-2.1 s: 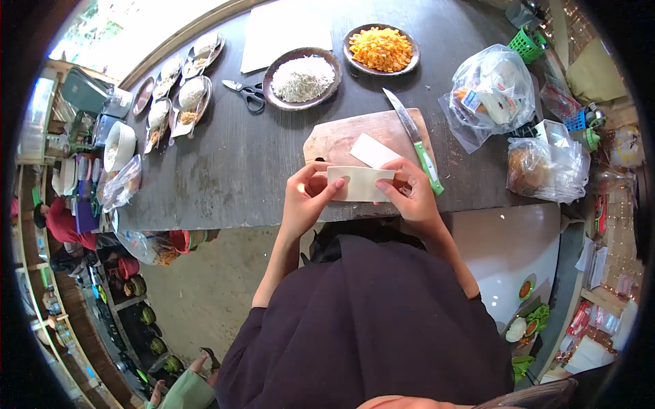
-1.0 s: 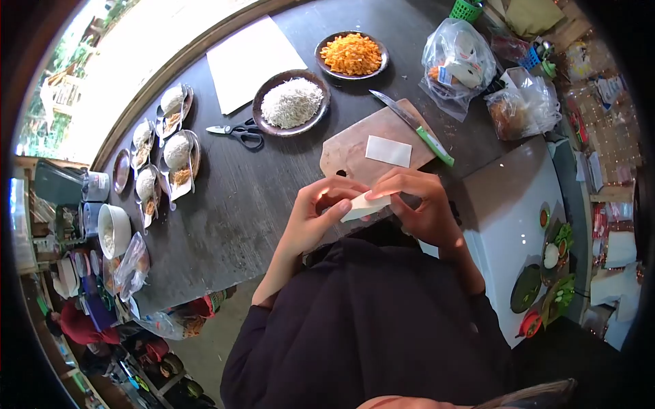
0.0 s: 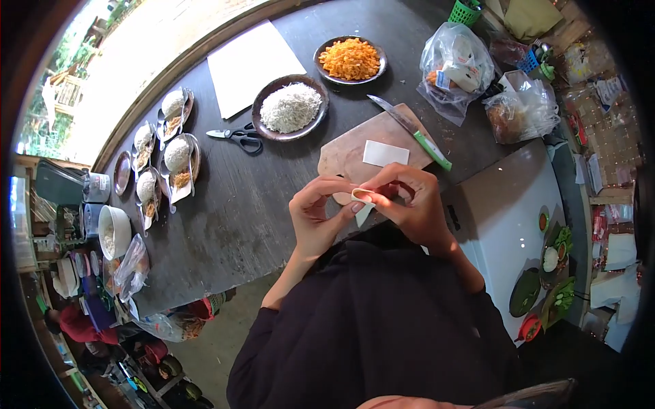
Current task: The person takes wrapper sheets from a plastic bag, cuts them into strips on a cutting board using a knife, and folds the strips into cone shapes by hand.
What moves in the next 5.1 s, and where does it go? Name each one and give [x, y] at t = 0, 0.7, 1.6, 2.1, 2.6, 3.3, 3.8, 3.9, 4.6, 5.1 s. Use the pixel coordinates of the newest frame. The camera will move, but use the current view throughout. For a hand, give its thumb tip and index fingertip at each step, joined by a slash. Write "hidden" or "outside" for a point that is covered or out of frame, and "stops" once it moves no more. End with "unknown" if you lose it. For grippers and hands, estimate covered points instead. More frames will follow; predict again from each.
white wrapper strip: [362, 206] [446, 185] [459, 171] [462, 169] [451, 171] [452, 173] [452, 175] [451, 168] [439, 173] [417, 187]
left hand: [360, 202]/[351, 184] [440, 176]/[432, 165] [450, 169]/[444, 162] [460, 171]/[454, 168] [448, 176]/[442, 176] [448, 181]/[440, 177] [452, 175]/[444, 172] [450, 176]/[442, 173] [435, 189]/[429, 187] [391, 198]/[386, 198]
right hand: [362, 195]/[365, 189] [457, 175]/[455, 165] [463, 156]/[463, 150] [469, 148]/[466, 148] [457, 147]/[453, 148] [456, 147]/[453, 149] [454, 154]/[454, 151] [456, 147]/[456, 145] [441, 155]/[430, 158] [432, 164]/[434, 170]

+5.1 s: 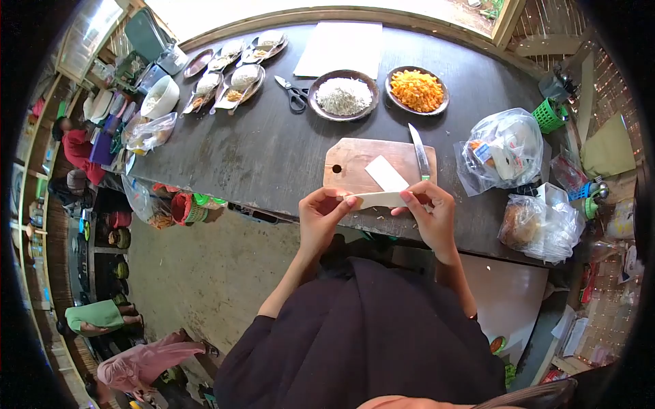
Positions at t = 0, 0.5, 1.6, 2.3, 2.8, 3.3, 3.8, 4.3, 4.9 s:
white wrapper strip: [379, 200] [343, 194] [355, 180] [355, 181] [357, 183] [354, 178] [352, 174] stops
left hand: [351, 194]/[348, 192] [316, 183]/[313, 179] [347, 193]/[356, 161] [347, 198]/[358, 168] [364, 185]/[371, 154] [381, 176]/[384, 153] [381, 175]/[381, 160] [375, 188]/[386, 165] [378, 177]/[378, 171]
right hand: [402, 190]/[403, 198] [366, 189]/[366, 193] [356, 204]/[362, 183] [360, 203]/[366, 179] [383, 188]/[395, 165] [385, 192]/[397, 162] [385, 191]/[396, 163] [388, 192]/[398, 173] [393, 185]/[394, 180]

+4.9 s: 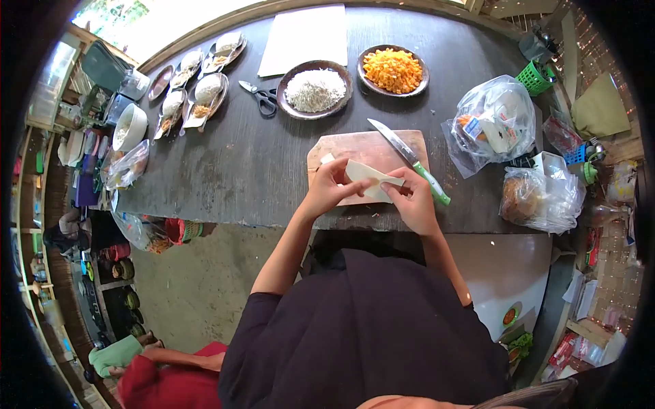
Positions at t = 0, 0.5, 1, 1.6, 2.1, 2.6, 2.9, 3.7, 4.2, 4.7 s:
white wrapper strip: [370, 178] [366, 191] [356, 205] [310, 230] [264, 247] [242, 241] [230, 246] [214, 248] [227, 242] [245, 236]
left hand: [366, 177]/[365, 169] [342, 190]/[342, 185] [327, 202]/[329, 192] [280, 227]/[286, 214] [255, 248]/[262, 236] [234, 239]/[231, 231] [225, 244]/[220, 236] [212, 242]/[204, 237] [225, 232]/[217, 223] [244, 221]/[238, 214]
right hand: [383, 183]/[383, 178] [382, 194]/[380, 186] [381, 203]/[370, 194] [335, 222]/[325, 217] [267, 238]/[256, 231] [242, 237]/[247, 236] [231, 248]/[232, 243] [218, 244]/[218, 237] [231, 234]/[232, 229] [249, 226]/[248, 218]

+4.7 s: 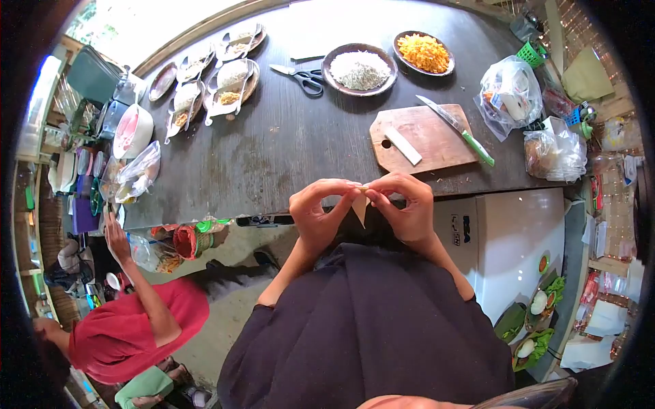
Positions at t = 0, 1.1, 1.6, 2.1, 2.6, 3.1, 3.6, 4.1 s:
white wrapper strip: [360, 203] [320, 215] [312, 233] [297, 250] [290, 262] [297, 265] [335, 241] [416, 193]
left hand: [354, 189]/[350, 180] [313, 207]/[303, 201] [305, 229]/[296, 224] [288, 250]/[281, 245] [285, 264]/[276, 260] [288, 263]/[279, 261] [326, 235]/[320, 231] [408, 184]/[406, 177]
right hand: [366, 191]/[366, 182] [324, 205]/[331, 199] [313, 230]/[318, 225] [299, 248]/[302, 244] [294, 257]/[293, 252] [296, 255]/[294, 250] [336, 225]/[333, 222] [422, 180]/[427, 174]

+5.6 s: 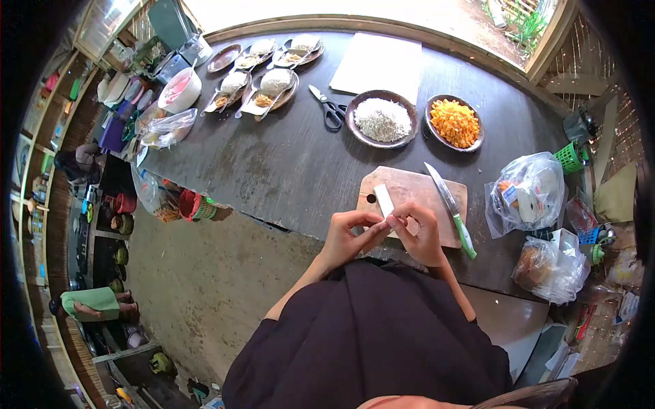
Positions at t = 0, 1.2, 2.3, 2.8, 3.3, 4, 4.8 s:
white wrapper strip: [385, 226] [383, 226] [398, 276] [407, 294] [405, 246] [407, 219] [395, 227]
left hand: [382, 224]/[384, 218] [368, 229]/[370, 224] [385, 261]/[389, 257] [402, 275]/[404, 270] [396, 233]/[398, 229] [383, 220]/[387, 199] [372, 223]/[374, 210]
right hand: [388, 217]/[392, 218] [377, 225]/[381, 224] [415, 285]/[413, 285] [424, 320]/[421, 303] [427, 260]/[421, 260] [435, 220]/[436, 227] [425, 226]/[428, 213]

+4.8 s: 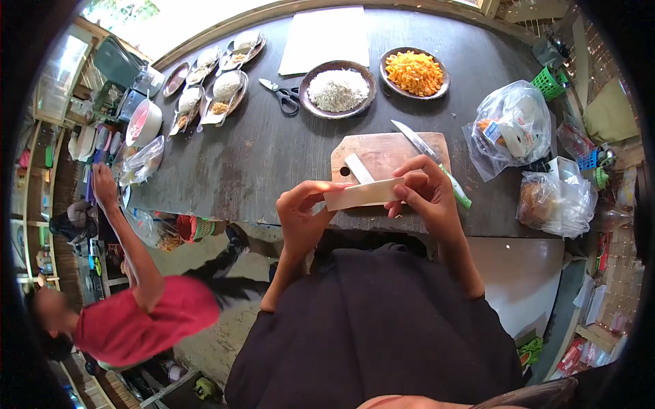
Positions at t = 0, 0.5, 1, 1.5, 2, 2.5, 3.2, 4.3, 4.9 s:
white wrapper strip: [363, 194] [357, 194] [352, 196] [354, 204] [355, 201] [358, 187] [348, 207] [358, 203] [354, 189]
left hand: [340, 197]/[335, 183] [334, 200]/[334, 191] [338, 202]/[356, 184] [349, 218]/[347, 198] [352, 214]/[349, 202] [360, 208]/[342, 187] [338, 209]/[328, 188] [345, 206]/[343, 192] [334, 191]/[333, 183]
right hand: [395, 186]/[396, 171] [385, 188]/[387, 167] [364, 184]/[369, 159] [356, 191]/[362, 174] [356, 195]/[367, 180] [368, 174]/[378, 172] [368, 206]/[371, 195] [352, 209]/[360, 190] [358, 192]/[369, 177]

